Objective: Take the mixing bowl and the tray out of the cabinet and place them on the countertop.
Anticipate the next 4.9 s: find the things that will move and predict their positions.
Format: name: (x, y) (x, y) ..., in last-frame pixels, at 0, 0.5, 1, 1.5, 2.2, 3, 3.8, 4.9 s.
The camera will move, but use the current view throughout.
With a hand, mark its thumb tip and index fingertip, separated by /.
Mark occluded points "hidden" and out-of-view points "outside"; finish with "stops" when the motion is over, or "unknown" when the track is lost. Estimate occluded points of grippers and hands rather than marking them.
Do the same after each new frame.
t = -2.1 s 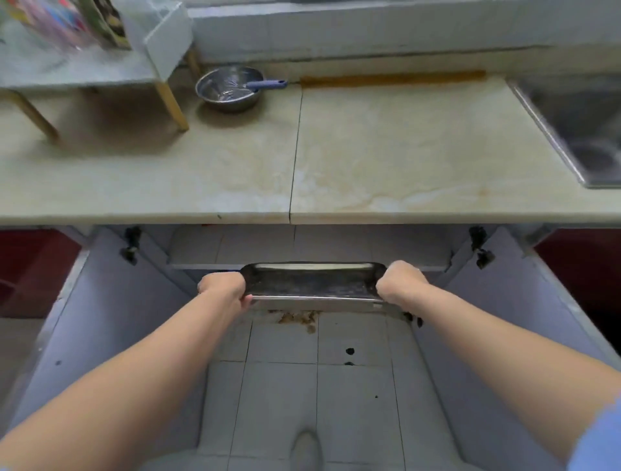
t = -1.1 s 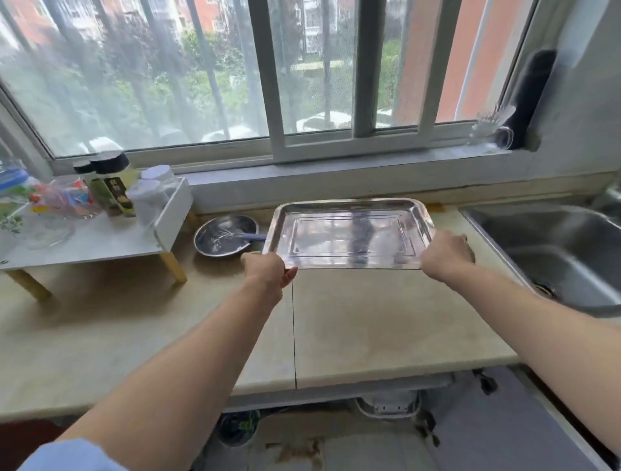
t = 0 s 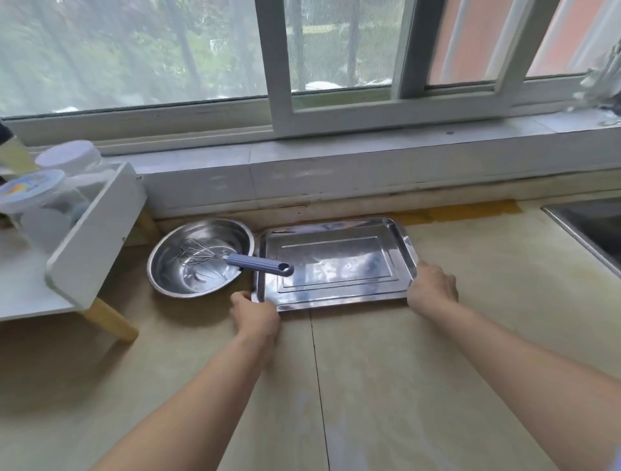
left hand: (271, 305)/(255, 296) (259, 315)/(259, 303) outside unknown
right hand: (418, 280)/(418, 270) (386, 280)/(384, 262) outside/(421, 450) unknown

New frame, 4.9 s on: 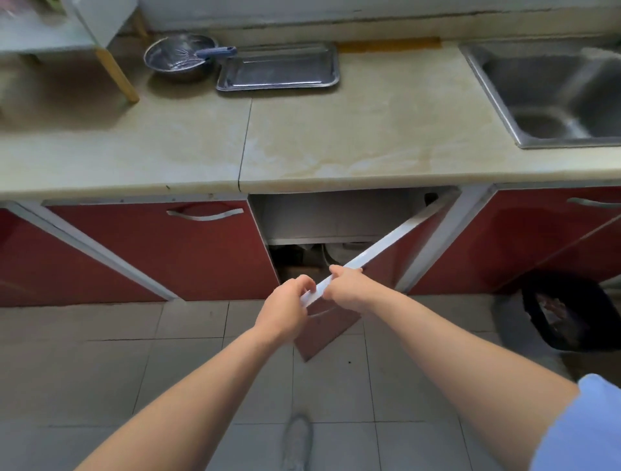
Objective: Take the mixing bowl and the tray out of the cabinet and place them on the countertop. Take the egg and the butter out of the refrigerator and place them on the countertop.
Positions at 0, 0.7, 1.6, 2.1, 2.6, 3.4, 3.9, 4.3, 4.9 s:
red cabinet door: (374, 277) (336, 232) (323, 238) stops
left hand: (298, 306)/(314, 292) (261, 223)/(268, 197) (237, 130)/(250, 121) outside unknown
right hand: (328, 291)/(331, 268) (284, 226)/(280, 205) (273, 123)/(277, 100) outside unknown

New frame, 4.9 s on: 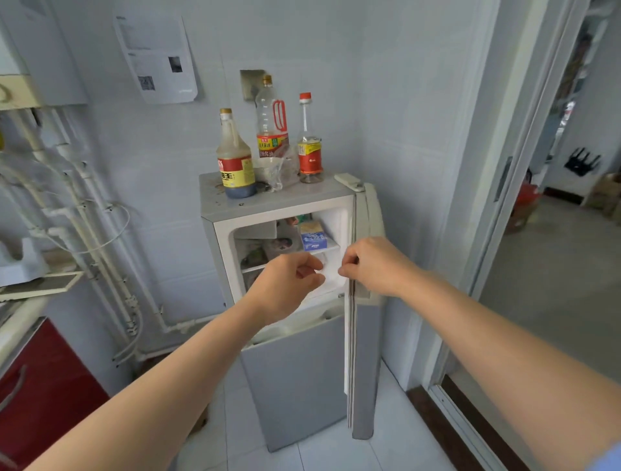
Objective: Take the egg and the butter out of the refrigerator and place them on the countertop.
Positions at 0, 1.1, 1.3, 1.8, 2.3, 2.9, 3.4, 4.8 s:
grey refrigerator door: (365, 311) (402, 251) (402, 251) (402, 251) (402, 251) hidden hidden hidden
brown egg: hidden (279, 277) (279, 277) (281, 286) (280, 288) outside hidden hidden
brown egg: hidden (290, 272) (290, 272) (289, 280) (290, 281) (22, 301) hidden hidden
left hand: (324, 273)/(323, 267) (279, 280)/(280, 281) (281, 283)/(282, 282) (281, 286)/(280, 280) (282, 294)/(278, 286) (5, 342)/outside unknown
right hand: (341, 267)/(349, 274) (297, 276)/(299, 271) (293, 282)/(294, 280) (293, 286)/(284, 277) (289, 289)/(287, 278) (8, 320)/(2, 281) unknown

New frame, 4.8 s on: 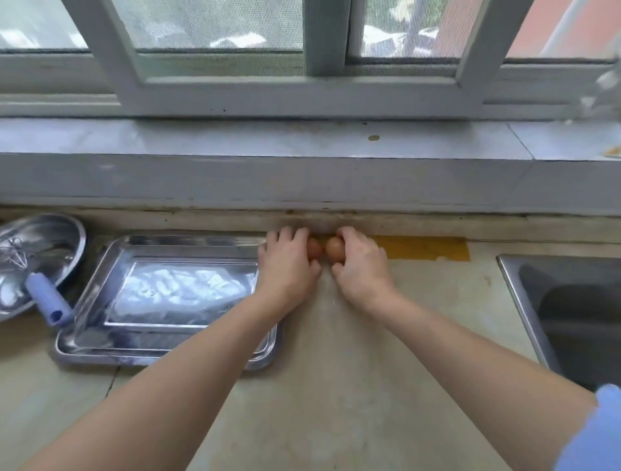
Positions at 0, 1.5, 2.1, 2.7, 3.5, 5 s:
brown egg: (312, 249) (311, 252) (309, 253) (302, 258) (302, 258) hidden
brown egg: (336, 249) (336, 253) (335, 257) (331, 263) (331, 263) hidden
left hand: (312, 259)/(306, 234) (310, 266)/(303, 229) (314, 271)/(303, 230) (307, 277)/(296, 225) unknown
right hand: (336, 263)/(337, 237) (333, 267)/(340, 224) (331, 271)/(342, 225) (339, 275)/(354, 222) unknown

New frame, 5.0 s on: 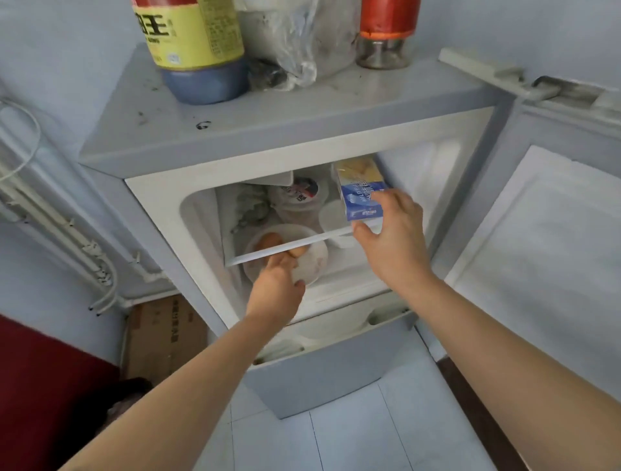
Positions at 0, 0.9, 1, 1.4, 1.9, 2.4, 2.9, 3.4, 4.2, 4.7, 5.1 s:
pale brown egg: (298, 249) hidden hidden hidden (303, 253) (304, 276) (304, 298) hidden hidden hidden hidden
blue and yellow butter box: (361, 188) (351, 189) (349, 189) (346, 190) (334, 197) (334, 236) (359, 260) hidden hidden hidden hidden
left hand: (300, 278)/(299, 259) (290, 265)/(286, 250) (301, 261)/(291, 238) unknown
right hand: (354, 220)/(371, 195) (335, 210)/(367, 179) (333, 211)/(364, 178) (332, 210)/(362, 179) (320, 218)/(351, 184) (321, 263)/(358, 223) (342, 330)/(384, 256) unknown

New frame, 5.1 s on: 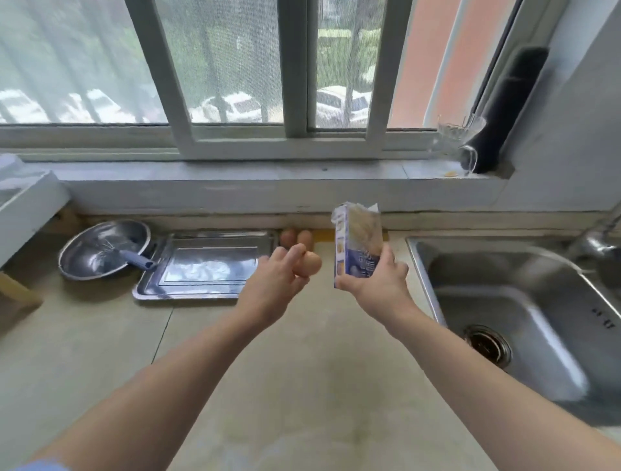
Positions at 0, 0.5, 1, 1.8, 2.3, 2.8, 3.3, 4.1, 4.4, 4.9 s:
blue and yellow butter box: (358, 245) (340, 244) (332, 244) stops
left hand: (307, 273)/(304, 249) (302, 262)/(307, 249) (290, 275)/(298, 259) (305, 259)/(299, 239) (291, 258)/(293, 250) (292, 264)/(289, 240) (286, 257)/(286, 246) (287, 266)/(284, 245) (289, 268)/(284, 244) (287, 260)/(280, 247)
right hand: (334, 278)/(377, 241) (325, 267)/(359, 243) (315, 263)/(347, 243) (316, 268)/(345, 242) (308, 263)/(323, 239) (304, 266)/(315, 247) (303, 270)/(312, 249) (297, 269)/(304, 248) stops

